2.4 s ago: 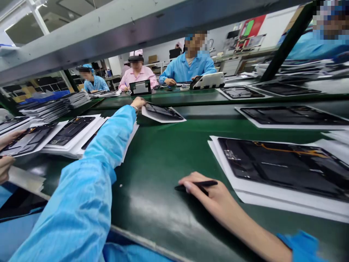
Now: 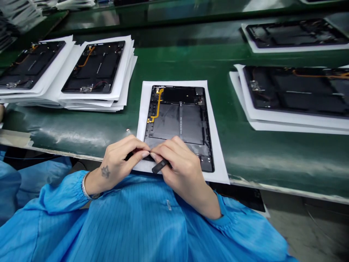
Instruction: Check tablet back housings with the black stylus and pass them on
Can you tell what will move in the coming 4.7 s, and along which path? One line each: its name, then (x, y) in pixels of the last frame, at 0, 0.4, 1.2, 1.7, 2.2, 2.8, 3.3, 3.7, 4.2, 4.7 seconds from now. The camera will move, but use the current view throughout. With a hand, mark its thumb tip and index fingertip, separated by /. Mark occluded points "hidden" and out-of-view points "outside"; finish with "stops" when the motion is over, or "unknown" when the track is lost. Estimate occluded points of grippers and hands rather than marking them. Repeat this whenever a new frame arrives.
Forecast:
black stylus: (160, 166) (154, 175) (161, 172) (168, 156) (162, 155) (177, 161) (197, 169) (227, 180) (172, 187) (173, 157)
black tablet housing on white sheet: (179, 125) (178, 125) (177, 125) (169, 123) (166, 123) (165, 121) (167, 121) (169, 125) (171, 125) (169, 123)
left hand: (146, 149)/(149, 153) (140, 150)/(142, 151) (137, 161)/(144, 153) (143, 158)/(150, 141) (143, 159)/(150, 143) (143, 159)/(150, 143) (143, 158)/(150, 141) (129, 153)/(140, 146) (131, 156)/(145, 152) (143, 158)/(154, 151)
right hand: (158, 152)/(151, 158) (158, 157)/(147, 152) (147, 178)/(149, 145) (164, 156)/(146, 148) (158, 156)/(147, 150) (150, 158)/(147, 151) (149, 157)/(148, 155) (212, 165)/(179, 141) (163, 172)/(153, 162) (157, 152)/(151, 156)

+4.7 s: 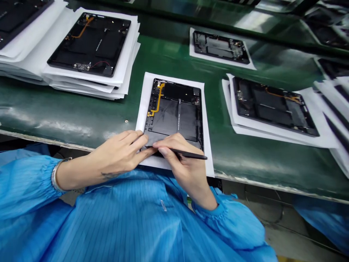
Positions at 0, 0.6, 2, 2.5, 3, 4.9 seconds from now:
black stylus: (177, 152) (176, 154) (191, 179) (216, 165) (296, 155) hidden
black tablet housing on white sheet: (174, 118) (174, 118) (176, 120) (180, 118) (128, 1) (103, 31)
black tablet housing on white sheet: (220, 47) (220, 47) (220, 47) (220, 47) (220, 47) (212, 113)
left hand: (142, 151)/(154, 145) (144, 152)/(153, 145) (138, 121)/(155, 107) (155, 102)/(154, 93) outside (191, 149)/(193, 137)
right hand: (161, 146)/(154, 150) (157, 147)/(151, 151) (171, 165)/(164, 164) (195, 152)/(182, 151) (250, 139)/(234, 136) (335, 235)/(298, 200)

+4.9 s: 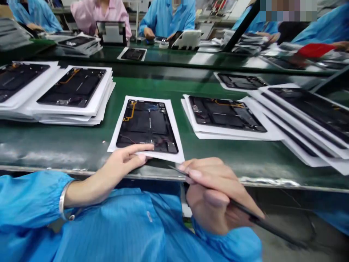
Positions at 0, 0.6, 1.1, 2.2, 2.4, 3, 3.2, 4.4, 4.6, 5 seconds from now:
black stylus: (237, 206) (186, 166) (150, 161) (134, 168) (133, 169) (126, 184) (125, 184) (138, 162) (135, 162) (138, 167)
black tablet housing on white sheet: (147, 126) (146, 135) (147, 136) (149, 135) (149, 136) (150, 135) (151, 135) (146, 134) stops
left hand: (148, 155)/(153, 146) (119, 148)/(123, 149) (122, 152)/(123, 157) (124, 151)/(125, 153) (125, 152)/(125, 155) (118, 161)/(119, 162) (118, 161)/(119, 160) (119, 167)/(127, 148) stops
right hand: (211, 192)/(187, 172) (180, 158)/(162, 152) (141, 151)/(131, 154) (131, 155)/(127, 161) (131, 155)/(127, 162) (132, 165)/(123, 163) (130, 166)/(124, 161) (136, 163)/(124, 159) (133, 163)/(124, 160) (124, 165)/(127, 166)

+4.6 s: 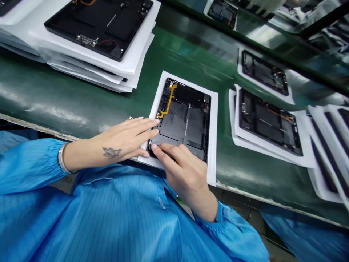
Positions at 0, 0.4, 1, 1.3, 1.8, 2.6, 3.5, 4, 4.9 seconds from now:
black stylus: (169, 155) (177, 164) (193, 182) (206, 196) (194, 202) (185, 168) (198, 198) (238, 181) (238, 129)
black tablet housing on white sheet: (183, 120) (184, 122) (186, 122) (194, 125) (191, 124) (190, 122) (191, 124) (203, 127) (121, 0)
left hand: (147, 153)/(157, 133) (148, 152)/(157, 133) (140, 148)/(150, 127) (139, 151)/(153, 148) (142, 149)/(155, 148) (148, 156)/(152, 152) (156, 158)/(165, 152) (179, 98)/(159, 87) outside
right hand: (165, 155)/(154, 147) (158, 156)/(156, 155) (178, 152)/(171, 139) (190, 194)/(171, 163) (176, 173)/(174, 164) (164, 157)/(160, 160) (178, 173)/(172, 171) (215, 164)/(204, 162) (240, 122)/(218, 128)

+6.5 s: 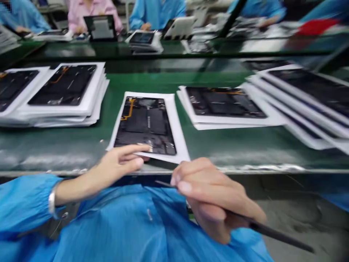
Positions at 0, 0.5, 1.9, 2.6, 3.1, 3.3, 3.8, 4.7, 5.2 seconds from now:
black stylus: (237, 218) (177, 170) (160, 168) (157, 163) (135, 170) (135, 170) (132, 179) (135, 170) (140, 157)
black tablet housing on white sheet: (146, 125) (141, 133) (146, 130) (144, 132) (147, 131) (148, 132) (149, 131) (149, 131) (143, 130)
left hand: (147, 157)/(151, 143) (114, 148)/(118, 148) (123, 145)/(121, 150) (127, 146)/(122, 151) (123, 150)/(125, 148) (122, 153)/(125, 153) (120, 156)/(122, 157) (114, 167)/(123, 160) (121, 165)/(129, 148)
right hand: (207, 201)/(179, 188) (172, 163)/(153, 155) (150, 157)/(138, 141) (146, 155)/(134, 148) (134, 157)/(128, 162) (132, 156)/(129, 162) (131, 161)/(125, 158) (124, 179)/(126, 149) (138, 159)/(123, 155)

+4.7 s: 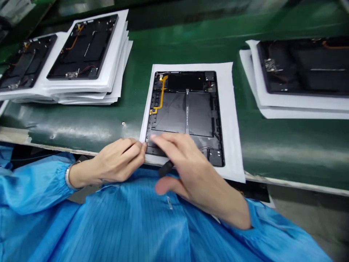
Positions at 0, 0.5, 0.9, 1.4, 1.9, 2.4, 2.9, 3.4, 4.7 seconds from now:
black stylus: (166, 168) (171, 150) (166, 149) (173, 156) (185, 166) (203, 182) (191, 200) (179, 154) (206, 176)
black tablet housing on white sheet: (184, 116) (171, 114) (166, 112) (167, 114) (170, 110) (174, 119) (178, 116) (172, 114) (173, 115)
left hand: (139, 157)/(148, 150) (145, 154)/(156, 135) (146, 153)/(155, 135) (147, 154)/(156, 137) (146, 152)/(155, 135) (130, 146)/(143, 140) (134, 150)/(149, 146) (151, 155)/(158, 147) (152, 152)/(164, 145)
right hand: (152, 178)/(153, 139) (168, 151)/(149, 145) (160, 151)/(148, 148) (149, 153)/(153, 155) (148, 151)/(152, 153) (183, 180)/(165, 150) (176, 169)/(165, 159) (160, 148)/(151, 150) (179, 162)/(169, 160)

